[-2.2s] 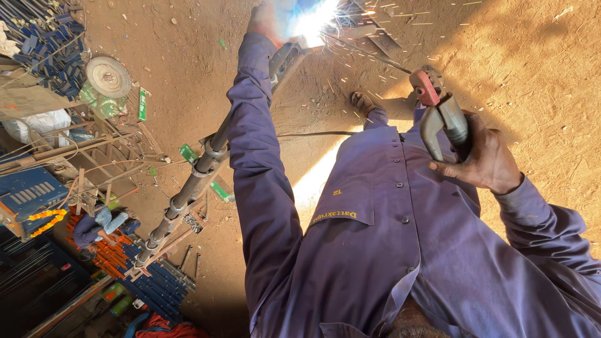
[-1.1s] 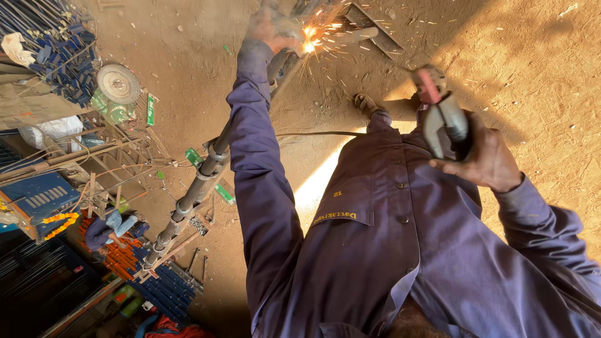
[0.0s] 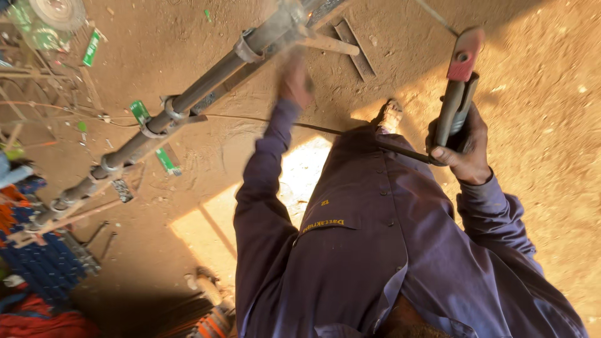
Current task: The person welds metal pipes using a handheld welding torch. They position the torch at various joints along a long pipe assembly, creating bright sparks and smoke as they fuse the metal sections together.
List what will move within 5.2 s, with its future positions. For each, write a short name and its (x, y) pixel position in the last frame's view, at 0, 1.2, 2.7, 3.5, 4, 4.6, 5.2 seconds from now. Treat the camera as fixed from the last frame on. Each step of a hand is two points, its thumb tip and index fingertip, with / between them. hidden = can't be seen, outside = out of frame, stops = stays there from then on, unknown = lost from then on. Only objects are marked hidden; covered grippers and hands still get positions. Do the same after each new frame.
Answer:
welding electrode holder with red head: (456, 94) (441, 78) (429, 79) (429, 82) (436, 77) (434, 78) (428, 79)
black welding cable: (319, 129) (306, 174) stops
left hand: (312, 78)/(308, 49) (324, 165)/(312, 159) (324, 168)/(311, 159) (323, 168)/(310, 158) stops
right hand: (431, 152)/(445, 102) (420, 136)/(460, 79) (412, 134)/(443, 84) (412, 136)/(442, 86) (415, 136)/(449, 85) (413, 137)/(447, 86) (411, 135)/(442, 85)

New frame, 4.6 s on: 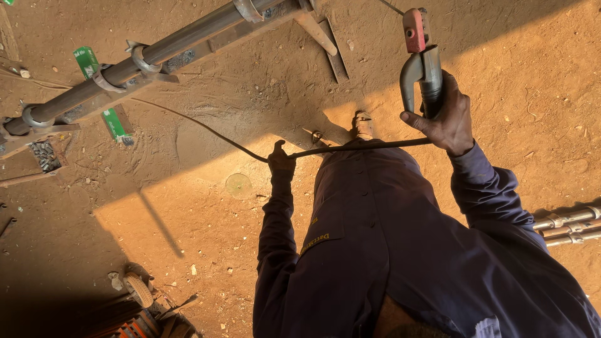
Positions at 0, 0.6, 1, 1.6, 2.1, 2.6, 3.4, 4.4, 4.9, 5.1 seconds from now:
welding electrode holder with red head: (424, 64) (420, 64) (419, 62) (433, 75) (385, 73) (360, 19) (250, 75) (234, 116) (254, 117) (272, 108)
black welding cable: (272, 161) (271, 160) (271, 162) (268, 140) (275, 114) (283, 92) (203, 116) (177, 102) (181, 95) (194, 95)
small metal piece: hidden hidden hidden hidden hidden hidden hidden hidden outside (1, 79)
left hand: (293, 152)/(283, 141) (293, 151)/(282, 140) (294, 153)/(283, 140) (291, 135)/(279, 119) (272, 45)/(247, 16) (277, 28)/outside (63, 164)/(55, 163) (48, 149)/(39, 147) (29, 111)/(17, 112) (29, 73)/(15, 71)
right hand: (399, 117)/(433, 75) (398, 115)/(429, 74) (396, 115)/(427, 74) (429, 108)/(416, 85) (367, 116)/(381, 80) (345, 58)/(363, 19) (232, 72)/(259, 58) (207, 134)/(239, 121) (223, 130)/(254, 126) (241, 122)/(271, 116)

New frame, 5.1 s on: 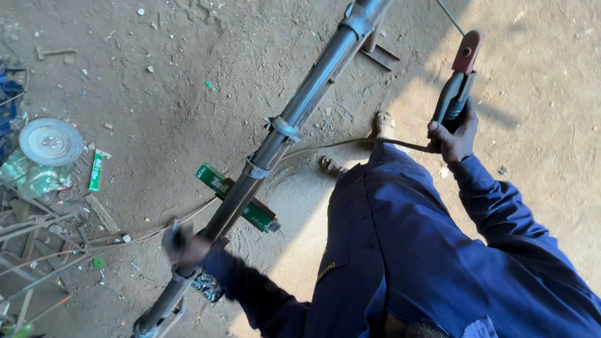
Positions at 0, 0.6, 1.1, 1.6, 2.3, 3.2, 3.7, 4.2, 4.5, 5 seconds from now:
welding electrode holder with red head: (455, 87) (503, 71) (505, 68) (500, 86) (437, 129) (394, 123) (394, 121) (409, 119) (408, 121) (403, 119)
black welding cable: (329, 145) (360, 124) (360, 124) (360, 124) (337, 148) (330, 162) (325, 173) stops
small metal piece: (176, 233) (341, 11) (346, 5) outside hidden hidden (259, 95) (261, 98) stops
left hand: (192, 214)/(181, 219) (343, 16)/(340, 1) (341, 17)/(342, 8) (349, 8)/(348, 1) (319, 65)/(307, 48) (277, 100)/(258, 92) (279, 96)/(260, 92) (282, 101)/(263, 93) stops
right hand: (429, 122)/(449, 100) (476, 110)/(499, 78) (483, 107)/(501, 76) (474, 125)/(502, 89) (402, 164)/(451, 130) (371, 156)/(417, 119) (369, 152)/(416, 115) (377, 154)/(431, 121) (377, 154)/(430, 120) (374, 153)/(424, 119)

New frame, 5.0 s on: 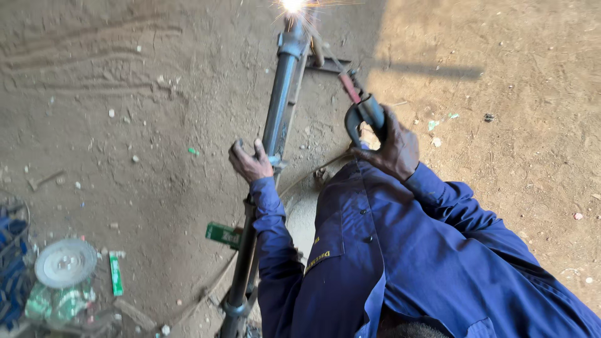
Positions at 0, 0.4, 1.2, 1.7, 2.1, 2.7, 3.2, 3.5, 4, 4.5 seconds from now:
welding electrode holder with red head: (364, 112) (357, 111) (354, 108) stops
right hand: (354, 151)/(382, 104) (347, 149)/(376, 101) (346, 149)/(373, 100) (345, 147)/(372, 101) stops

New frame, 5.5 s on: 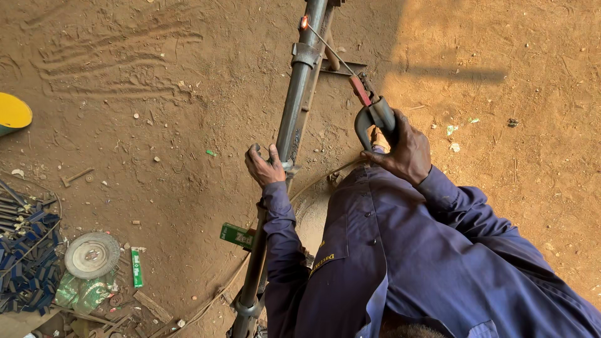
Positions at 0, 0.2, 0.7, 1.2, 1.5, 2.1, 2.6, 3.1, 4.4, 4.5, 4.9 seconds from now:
welding electrode holder with red head: (375, 115) (373, 114) (370, 117) (408, 91) (451, 58) (492, 39) (451, 62) (416, 116) (396, 138) stops
black welding cable: (317, 179) (317, 179) (317, 179) (317, 179) (318, 173) (363, 136) (345, 149) (324, 175) stops
small metal piece: (256, 148) (257, 148) (255, 149) (244, 146) hidden hidden hidden hidden hidden hidden hidden
left hand: (272, 144)/(256, 144) (273, 144)/(257, 145) (271, 144)/(254, 144) (261, 141)/(244, 141) (292, 92)/(263, 80) (318, 54)/(271, 35) (273, 174)/(243, 172) (287, 169)/(264, 154) (282, 171)/(259, 159) stops
right hand: (365, 154)/(397, 108) (364, 155)/(393, 108) (360, 156)/(385, 110) (387, 127)/(431, 85) (436, 79)/(457, 66) (482, 54)/(506, 34) (478, 94)/(456, 51) (439, 144)/(417, 102) (420, 168)/(399, 125) (419, 168)/(398, 126) (417, 170)/(394, 127)

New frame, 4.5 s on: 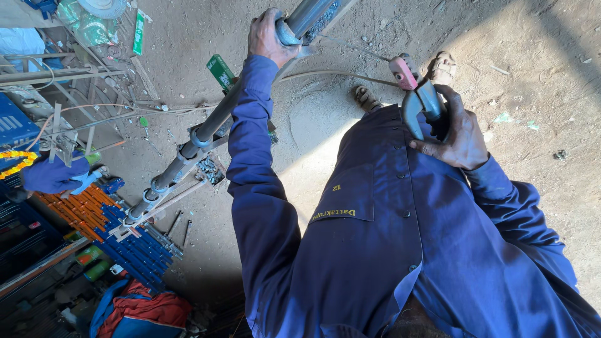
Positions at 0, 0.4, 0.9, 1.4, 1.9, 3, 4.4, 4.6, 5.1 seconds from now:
welding electrode holder with red head: (421, 99) (416, 97) (414, 97) (414, 98) (413, 96) (466, 83) (428, 97) (426, 97) (421, 95)
left hand: (297, 42)/(279, 9) (297, 42)/(283, 13) (298, 39)/(283, 12) (300, 37)/(285, 13) (297, 34)/(283, 15) (304, 50)/(282, 21) (300, 44)/(287, 14) stops
right hand: (413, 144)/(436, 87) (409, 144)/(429, 85) (407, 145)/(427, 86) (405, 146)/(426, 86) (403, 145)/(425, 84) (455, 132)/(487, 73) (423, 147)/(445, 86) (420, 147)/(441, 86) (415, 145)/(436, 84)

